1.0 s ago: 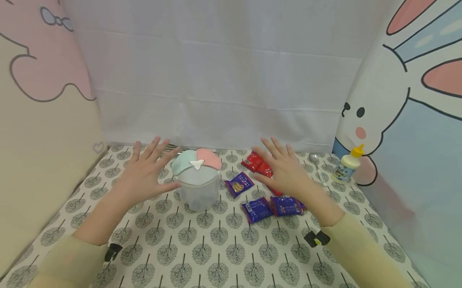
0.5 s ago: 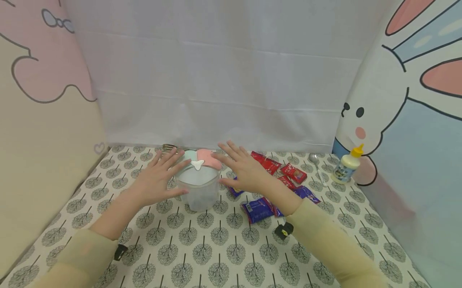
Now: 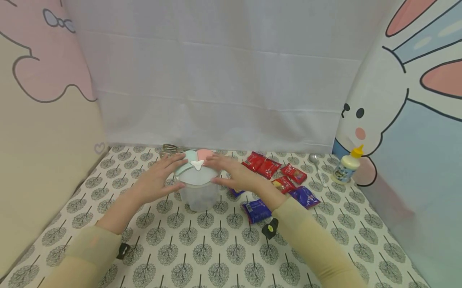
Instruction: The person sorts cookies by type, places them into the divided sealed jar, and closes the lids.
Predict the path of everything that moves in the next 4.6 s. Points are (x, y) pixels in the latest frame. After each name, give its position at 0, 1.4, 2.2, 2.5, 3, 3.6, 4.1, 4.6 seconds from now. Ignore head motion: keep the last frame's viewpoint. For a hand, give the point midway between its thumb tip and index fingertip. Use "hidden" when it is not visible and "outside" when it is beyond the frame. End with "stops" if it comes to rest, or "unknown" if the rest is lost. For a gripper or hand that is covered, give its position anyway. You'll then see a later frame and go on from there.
purple cookie packet: (258, 210) (258, 210) (258, 210) (258, 210) (259, 209) (253, 205) (248, 183) (226, 157)
left hand: (185, 173) (185, 159) (188, 174) stops
right hand: (206, 172) (207, 163) (226, 167) (247, 180) (262, 206) (258, 201) (254, 181) (232, 157)

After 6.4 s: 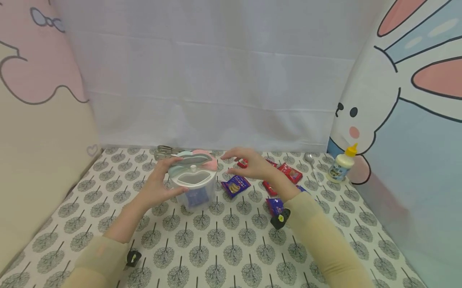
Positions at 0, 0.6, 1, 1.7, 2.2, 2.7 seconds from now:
purple cookie packet: (235, 186) (235, 186) (235, 185) (236, 182) (233, 165) (205, 152)
right hand: (223, 166) (237, 177) (239, 181) (240, 173) (238, 156) (214, 147)

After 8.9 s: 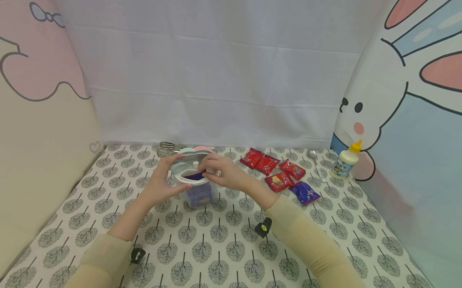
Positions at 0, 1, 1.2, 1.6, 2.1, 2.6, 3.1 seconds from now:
purple cookie packet: (305, 193) (305, 193) (305, 193) (303, 193) (301, 191) (303, 184) (283, 158)
right hand: (199, 174) (279, 171) (298, 174) (301, 184) (297, 185) (297, 175) (280, 153)

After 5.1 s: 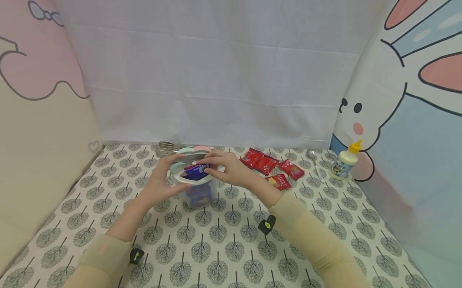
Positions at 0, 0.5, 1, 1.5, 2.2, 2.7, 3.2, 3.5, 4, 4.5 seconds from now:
left hand: (185, 171) (185, 172) (185, 172) (181, 169) (184, 171) (184, 171) (182, 166) (185, 172) (186, 181) (179, 164)
right hand: (199, 168) (199, 175) (199, 184) (207, 159) (205, 181) (204, 182) (201, 176) (211, 175) (221, 171) (213, 172)

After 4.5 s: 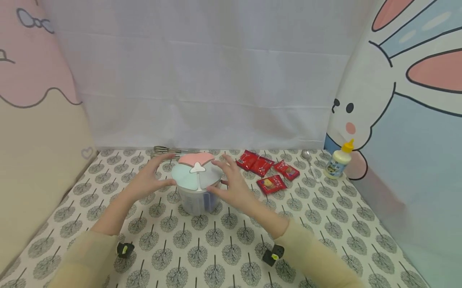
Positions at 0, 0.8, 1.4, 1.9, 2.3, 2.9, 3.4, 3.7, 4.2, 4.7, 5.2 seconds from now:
left hand: (174, 168) (182, 174) (184, 174) (186, 175) (185, 177) (188, 182) (190, 181) (189, 174) (188, 177) stops
right hand: (208, 175) (208, 176) (213, 172) (209, 177) (212, 175) (210, 179) (209, 177) (208, 169) (209, 162) (210, 163) (243, 166)

